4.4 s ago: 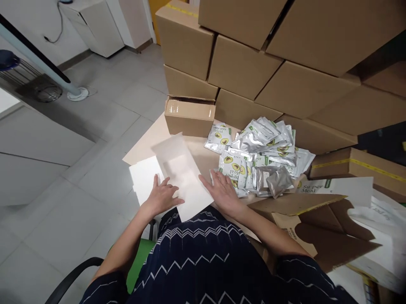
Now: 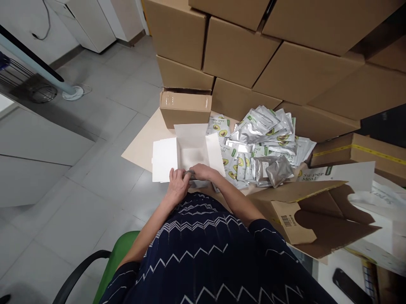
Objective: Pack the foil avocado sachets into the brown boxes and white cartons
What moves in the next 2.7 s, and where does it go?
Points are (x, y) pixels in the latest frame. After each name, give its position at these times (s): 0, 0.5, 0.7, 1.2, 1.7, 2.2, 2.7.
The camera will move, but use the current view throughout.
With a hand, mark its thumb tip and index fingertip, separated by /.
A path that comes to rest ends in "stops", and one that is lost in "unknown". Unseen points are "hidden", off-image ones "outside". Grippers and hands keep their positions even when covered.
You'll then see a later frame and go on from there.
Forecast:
foil avocado sachet: (230, 160) (230, 160) (230, 160) (230, 160) (228, 143) (230, 146) (227, 143)
left hand: (189, 182)/(189, 173) (186, 180)/(189, 180) (185, 180)/(188, 183) (185, 180)/(188, 183) (185, 180)/(188, 183) (185, 180)/(188, 183) (187, 180)/(193, 178)
right hand: (192, 176)/(190, 175) (192, 177)/(194, 182) (219, 144)/(214, 146) (219, 158)/(219, 144) (222, 147)/(222, 146) (230, 151)/(228, 148) (228, 143)/(227, 145)

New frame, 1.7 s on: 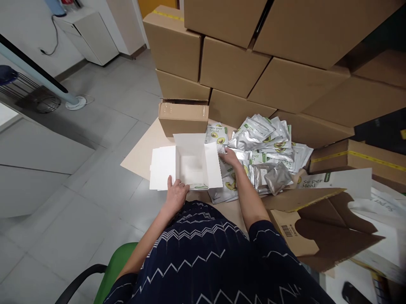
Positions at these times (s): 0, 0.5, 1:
right hand: (220, 154)/(221, 153) (228, 158)/(227, 155) (226, 151)/(225, 153)

